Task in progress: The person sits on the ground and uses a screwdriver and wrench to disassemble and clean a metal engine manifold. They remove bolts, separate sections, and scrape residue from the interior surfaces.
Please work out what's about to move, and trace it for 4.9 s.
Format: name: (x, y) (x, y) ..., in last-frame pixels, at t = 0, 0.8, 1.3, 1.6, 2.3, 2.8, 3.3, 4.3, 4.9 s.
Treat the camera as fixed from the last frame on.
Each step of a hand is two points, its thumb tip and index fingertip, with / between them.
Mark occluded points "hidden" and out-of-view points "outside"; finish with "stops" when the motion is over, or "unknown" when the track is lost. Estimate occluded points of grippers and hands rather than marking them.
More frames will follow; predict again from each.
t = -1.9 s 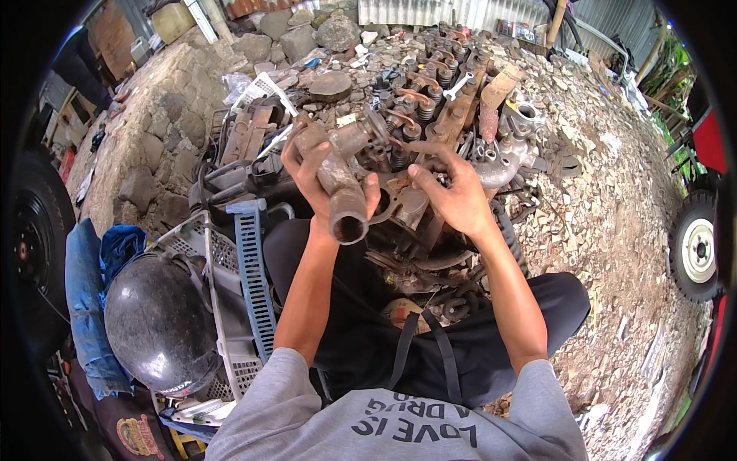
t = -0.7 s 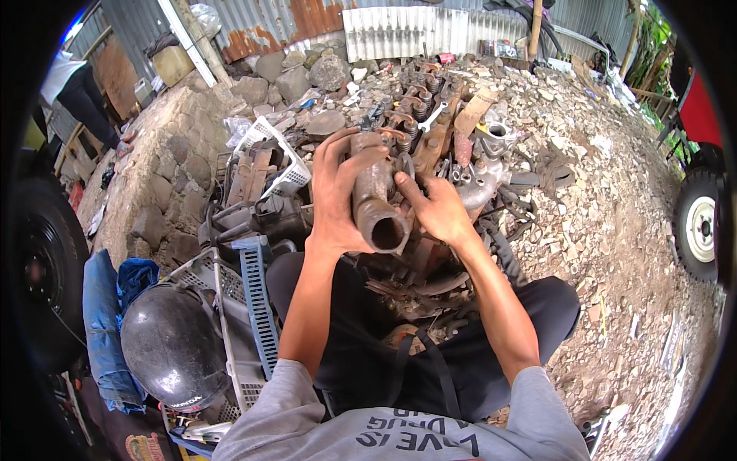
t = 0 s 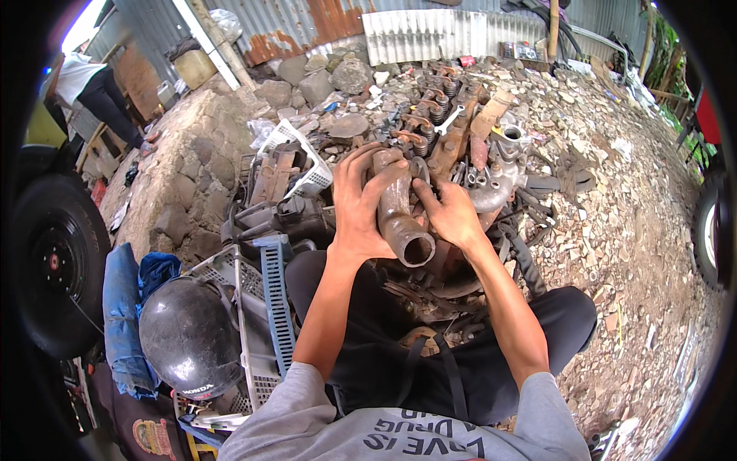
rusty metal water pump housing: (395, 196) (340, 199) (347, 218) (353, 222) (367, 238) (374, 248) (378, 252) (370, 248) (369, 255)
clear-handled screwdriver: hidden hidden hidden hidden (450, 296) (364, 315) (398, 321) (425, 331) (403, 329)
left hand: (422, 217)/(405, 164) (373, 219)/(337, 182) (389, 237)/(326, 185) (384, 225)/(368, 206) (400, 252)/(383, 250) (411, 267)/(390, 264) (410, 270)/(392, 268) stops
right hand: (418, 183)/(421, 186) (388, 197)/(404, 204) (391, 215)/(412, 218) (397, 210)/(411, 206) (650, 248)/(570, 323) (395, 348)/(432, 360) (472, 334)/(464, 361) (506, 305)/(475, 348) (474, 310)/(444, 345)

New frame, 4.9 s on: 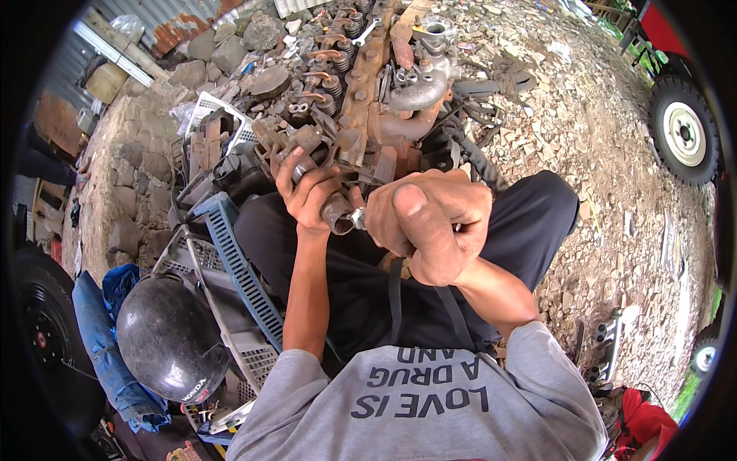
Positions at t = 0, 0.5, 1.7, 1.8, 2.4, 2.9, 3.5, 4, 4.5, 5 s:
rusty metal water pump housing: (311, 173) (308, 167) (314, 169) (314, 168) (311, 167) (286, 151) (274, 152) (282, 168) (279, 174) (277, 179)
clear-handled screwdriver: (360, 218) (391, 229) (392, 237) (367, 227) (409, 201) (399, 92) (338, 86) (342, 81) stops
left hand: (355, 178)/(334, 179) (355, 177)/(335, 178) (359, 177)/(340, 179) (359, 178)/(340, 181) (350, 172)/(336, 176) (319, 157)/(305, 161) (309, 157)/(293, 163) (322, 179)/(308, 185) (316, 173)/(297, 169) (321, 182)/(294, 179)
right hand: (438, 164)/(418, 228) (403, 255)/(379, 238) (434, 226)/(398, 250) (457, 236)/(412, 262) (540, 149)/(491, 199) (446, 63)/(415, 84) (336, 95)/(336, 85) (347, 149)/(323, 144) (301, 248)/(291, 206) (283, 239)/(285, 204)

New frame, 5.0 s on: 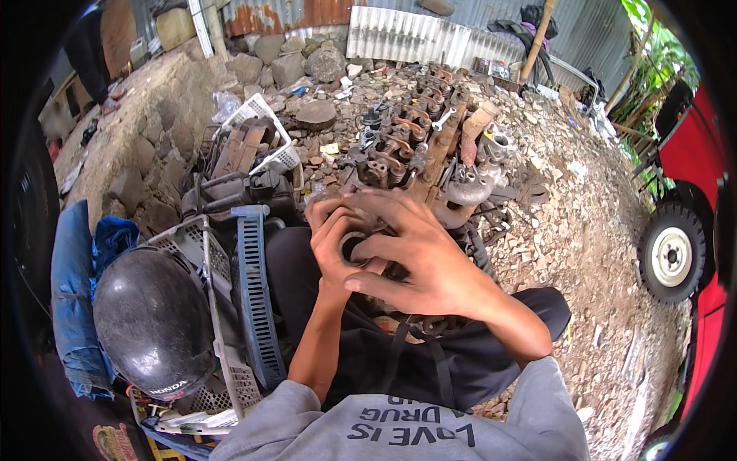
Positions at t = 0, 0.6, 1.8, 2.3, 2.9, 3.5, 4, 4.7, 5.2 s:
rusty metal water pump housing: (349, 225) (421, 292) (504, 248) (511, 246) (518, 237) (541, 238) (530, 230) (517, 211) (513, 214)
left hand: (390, 244)/(365, 231) (344, 255)/(347, 264) (466, 204)/(475, 215) (466, 219)/(484, 226) (478, 199)/(493, 218) (457, 200)/(457, 199) (439, 204)/(438, 202) (408, 181)/(399, 174) (410, 191)/(397, 176)
right hand: (360, 284)/(369, 255) (510, 257)/(444, 241) (523, 251)/(501, 267) (535, 249)/(519, 244) (543, 250)/(524, 233) (562, 243)/(537, 221) (562, 234)/(529, 210) (550, 216)/(512, 192) (548, 215)/(510, 193)

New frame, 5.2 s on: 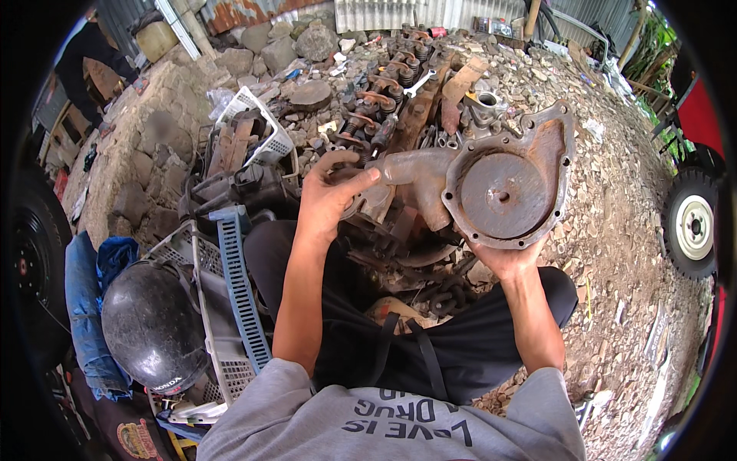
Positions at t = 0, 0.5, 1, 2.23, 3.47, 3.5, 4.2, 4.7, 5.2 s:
rusty metal water pump housing: (501, 188) (486, 201) (449, 216) (319, 227) (348, 162) (348, 162) (350, 171) stops
left hand: (373, 173)/(361, 157) (374, 189)/(377, 169) (457, 224)/(446, 187) (261, 232)/(285, 198) (311, 168)/(289, 164) (311, 165)/(288, 162) (316, 177)/(296, 169) (321, 183)/(296, 170) (311, 192)/(290, 166)
right hand: (547, 188)/(498, 162) (538, 195)/(489, 171) (499, 197)/(451, 197) (375, 308)/(379, 261) (413, 172)/(420, 140) (413, 172)/(420, 141) (421, 175)/(422, 145) (456, 138)/(453, 120) (451, 115)/(466, 105)

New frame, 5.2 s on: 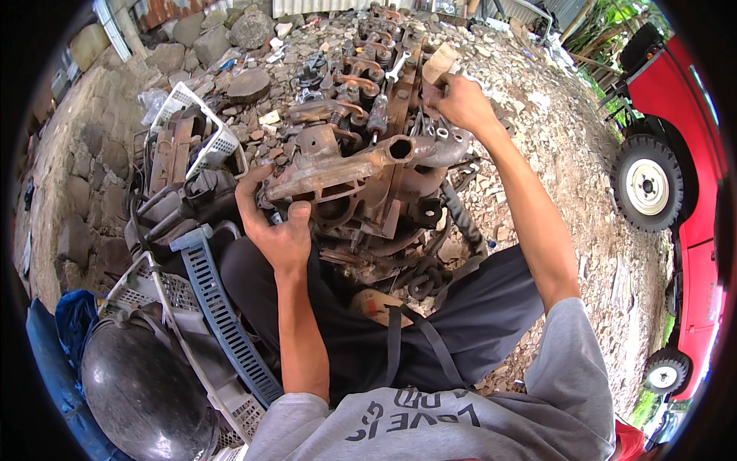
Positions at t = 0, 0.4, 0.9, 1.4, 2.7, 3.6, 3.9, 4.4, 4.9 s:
rusty metal water pump housing: (334, 171) (353, 166) (353, 166) (353, 166) (353, 166) (353, 166) (353, 166) (387, 154) (396, 202)
reddish-brown sandpaper strip: (435, 74) (452, 26) (447, 51) (423, 73) (407, 88) (490, 46) (508, 39) (498, 39) (502, 44)
left hand: (308, 203)/(264, 171) (327, 163)/(289, 142) (405, 66)/(383, 38) (383, 60)/(367, 34) (390, 92)/(371, 66) (370, 132)/(371, 123) (361, 158)/(377, 147) (360, 162)/(363, 154) (381, 189)/(376, 126)
right hand: (430, 99)/(442, 88) (463, 73)/(462, 63) (414, 91)/(397, 76) (446, 101)/(456, 34) (419, 121)/(415, 77) (483, 72)/(495, 32) (500, 60)/(517, 26) (505, 71)/(516, 25) (511, 74)/(516, 33)

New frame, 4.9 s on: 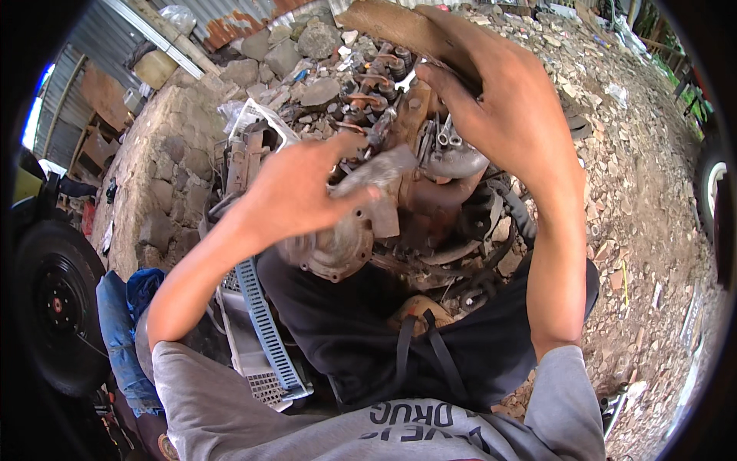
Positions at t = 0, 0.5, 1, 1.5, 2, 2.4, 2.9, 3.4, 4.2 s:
rusty metal water pump housing: (340, 225) (446, 286) (446, 286) (489, 259) (488, 254) (488, 254) (559, 232) (551, 209) (325, 187)
reddish-brown sandpaper strip: (415, 32) (547, 158) (584, 202) (528, 279) (499, 302) (493, 294) (572, 287) (603, 324) (559, 223)
left hand: (365, 206)/(358, 146) (385, 201)/(394, 156) (467, 287)/(475, 279) (455, 274)/(452, 263) (458, 272)/(454, 258) (472, 272)/(460, 258) (546, 271)/(536, 251) (516, 222)/(571, 203) (405, 214)/(471, 187)
right hand: (435, 66)/(433, 10) (483, 19)/outside (562, 132)/(571, 108) (533, 232)/(538, 243) (495, 256)/(499, 266) (497, 259)/(497, 265) (586, 230)/(590, 235) (651, 216)/(647, 190) (493, 198)/(518, 128)

